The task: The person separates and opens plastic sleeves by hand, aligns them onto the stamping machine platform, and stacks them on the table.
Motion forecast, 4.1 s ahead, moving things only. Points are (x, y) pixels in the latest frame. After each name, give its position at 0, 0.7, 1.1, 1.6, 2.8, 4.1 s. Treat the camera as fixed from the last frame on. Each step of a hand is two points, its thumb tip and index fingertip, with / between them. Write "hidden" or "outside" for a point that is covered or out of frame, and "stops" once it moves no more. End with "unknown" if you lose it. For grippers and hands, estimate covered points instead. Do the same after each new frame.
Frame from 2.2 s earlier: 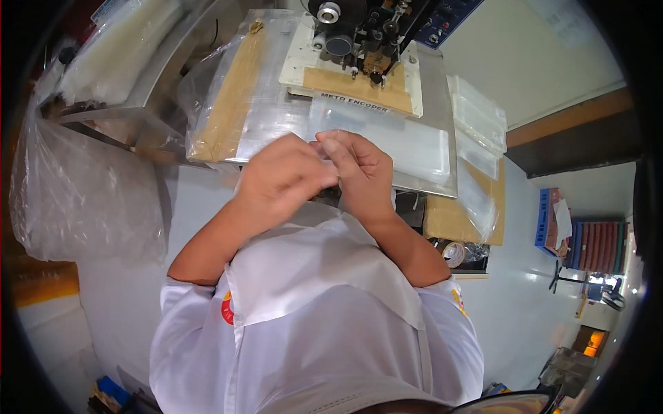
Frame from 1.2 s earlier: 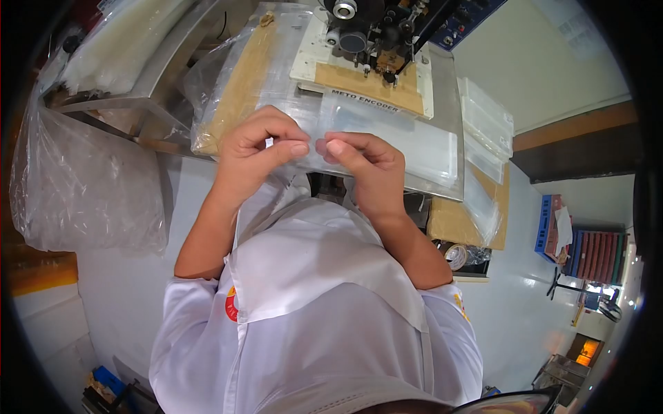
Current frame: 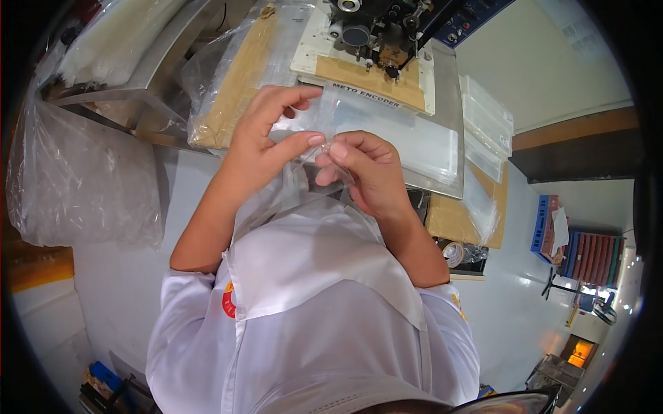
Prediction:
clear plastic sleeve: (311, 181) (311, 173) (317, 149) (390, 119) (399, 91) (483, 199)
left hand: (316, 130)/(317, 102) (269, 137)/(290, 102) (292, 134)/(300, 101) (366, 104)/(374, 98) (366, 106)/(378, 87) (332, 132)/(336, 123)
right hand: (335, 149)/(323, 147) (338, 160)/(346, 164) (334, 144)/(327, 127) (415, 103)/(414, 97) (425, 81)/(424, 74) (344, 164)/(349, 122)

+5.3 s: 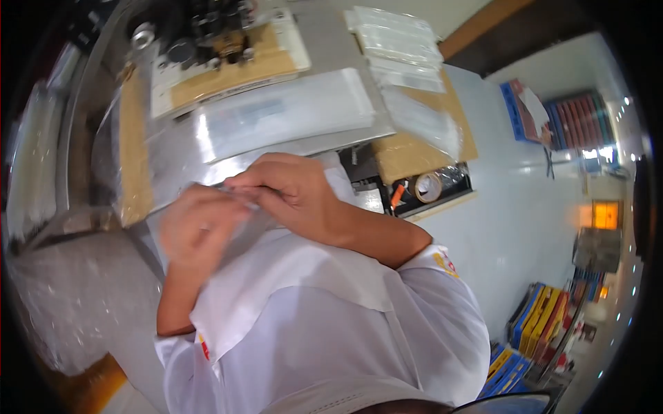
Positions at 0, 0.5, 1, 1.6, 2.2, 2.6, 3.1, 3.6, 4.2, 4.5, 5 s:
clear plastic sleeve: (259, 217) (253, 212) (245, 209) (235, 205) (241, 104) (245, 81) (245, 69) (292, 42) (405, 112) (418, 114) (426, 119)
clear plastic sleeve: (285, 114) (285, 114) (285, 114) (285, 114) (285, 114) (285, 114) (285, 114) (285, 114) (285, 114) (285, 114) (188, 176)
left hand: (239, 213)/(239, 209) (234, 208)/(224, 206) (229, 194)/(230, 173) (206, 194)/(203, 182) (209, 110)/(206, 98) (225, 121)/(226, 102) (220, 96)/(225, 81) (179, 118)/(178, 105) (205, 141)/(187, 118) (196, 141)/(175, 119) (147, 190)/(128, 176)
right hand: (250, 192)/(240, 186) (258, 186)/(250, 183) (254, 191)/(245, 179) (248, 190)/(243, 180) (285, 81)/(277, 66) (283, 55)/(275, 51) (284, 34)/(271, 33) (331, 32)/(325, 22) (420, 107)/(416, 101) (431, 90)/(434, 80) (232, 152)/(227, 140)

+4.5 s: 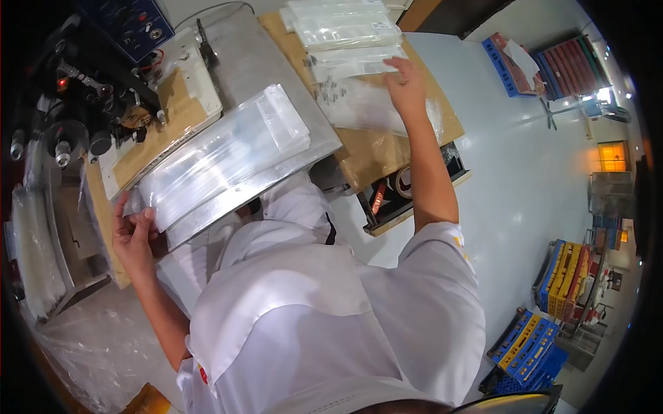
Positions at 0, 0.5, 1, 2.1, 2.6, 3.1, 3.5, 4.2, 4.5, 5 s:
clear plastic sleeve: (226, 153) (145, 253) (168, 292) (157, 286) (167, 158) (162, 133) (209, 76) (362, 103) (336, 140) (336, 140)
clear plastic sleeve: hidden hidden (225, 151) (225, 151) (225, 151) (225, 151) (225, 151) (216, 160) (202, 232) (198, 267)
left hand: (148, 210)/(127, 194) (111, 283)/(93, 280) (151, 312)/(144, 309) (110, 326)/(90, 311) (142, 191)/(136, 169) (147, 176)/(143, 162) (122, 201)/(116, 186) (142, 221)/(122, 204) (148, 270)/(134, 257) (153, 291)/(147, 288)
right hand: (385, 74)/(385, 61) (136, 264)/(132, 252) (156, 267)/(155, 262) (168, 267)/(137, 269) (222, 119)/(185, 117) (212, 96)/(180, 96) (256, 55)/(216, 55) (358, 79)/(366, 56) (164, 242)/(154, 234) (165, 266)/(150, 260)

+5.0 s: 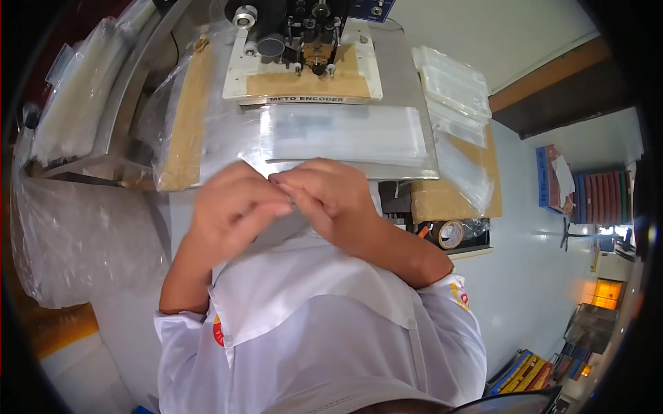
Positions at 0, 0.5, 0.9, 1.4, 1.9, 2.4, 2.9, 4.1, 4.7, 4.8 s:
clear plastic sleeve: (278, 212) (282, 204) (279, 210) (277, 204) (296, 179) (324, 118) (330, 84) (458, 163) (465, 171) (465, 171)
left hand: (269, 200)/(268, 193) (248, 182)/(243, 179) (263, 208)/(266, 188) (259, 174)/(254, 170) (266, 167)/(267, 152) (288, 113)/(280, 84) (300, 109)/(299, 94) (261, 135)/(249, 110) (267, 140)/(252, 119) (261, 140)/(250, 123)
right hand: (297, 185)/(285, 171) (295, 180)/(283, 176) (293, 190)/(284, 187) (297, 191)/(282, 181) (298, 190)/(310, 157) (385, 111)/(351, 93) (388, 87)/(357, 72) (444, 162)/(452, 153) (466, 143)/(475, 132) (464, 135)/(472, 121)

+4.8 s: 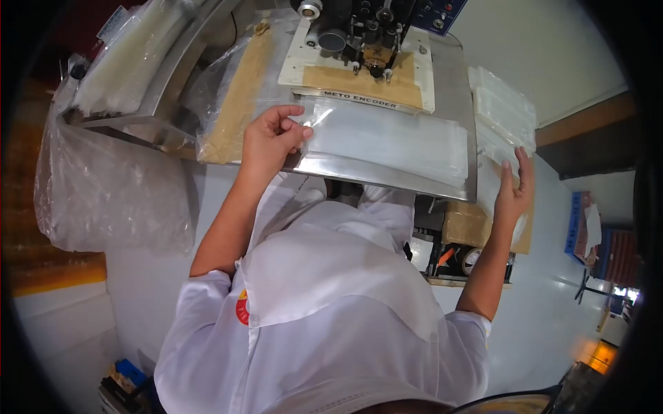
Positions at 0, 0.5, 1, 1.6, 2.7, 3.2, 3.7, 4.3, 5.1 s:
clear plastic sleeve: (381, 137) (316, 153) (297, 219) (286, 211) (302, 199) (336, 122) (385, 110) (391, 91) (501, 199)
left hand: (310, 130)/(301, 112) (273, 139)/(273, 126) (280, 234)/(273, 228) (274, 204)/(267, 178) (285, 186)/(284, 164) (262, 121)/(257, 53) (341, 115)/(349, 95) (354, 104)/(360, 87) (315, 134)/(299, 102)
right hand: (506, 163)/(516, 150) (341, 156)/(325, 144) (304, 186)/(294, 176) (313, 198)/(305, 186) (329, 184)/(320, 170) (359, 172)/(356, 149) (437, 122)/(413, 101) (436, 101)/(417, 84) (486, 184)/(494, 175)

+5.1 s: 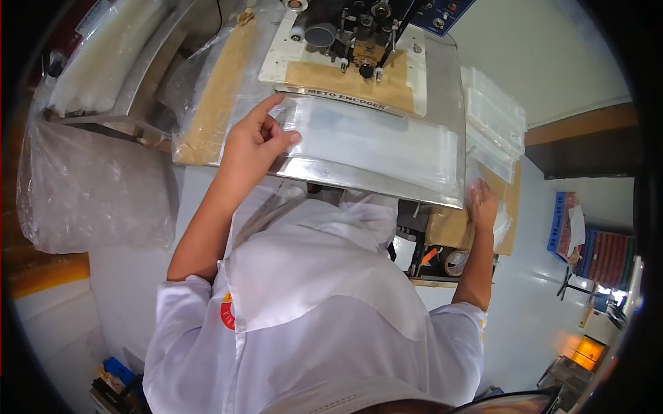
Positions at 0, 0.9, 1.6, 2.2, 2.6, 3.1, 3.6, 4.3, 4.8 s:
clear plastic sleeve: (368, 140) (354, 141) (406, 160) (562, 275) (488, 225) (289, 190) (288, 203) (292, 190) (288, 191)
left hand: (297, 136)/(281, 101) (279, 146)/(280, 116) (312, 121)/(319, 87) (295, 132)/(279, 94) (326, 175)/(333, 149) (258, 188)/(255, 173) (280, 197)/(276, 194) (268, 150)/(267, 138) (263, 143)/(262, 136)
right hand: (472, 187)/(481, 178) (326, 123)/(326, 90) (537, 100)/(535, 96) (596, 312)/(607, 301) (533, 240)/(548, 218) (316, 171)/(308, 157) (308, 196)/(300, 189) (324, 154)/(310, 150) (309, 171)/(299, 163)

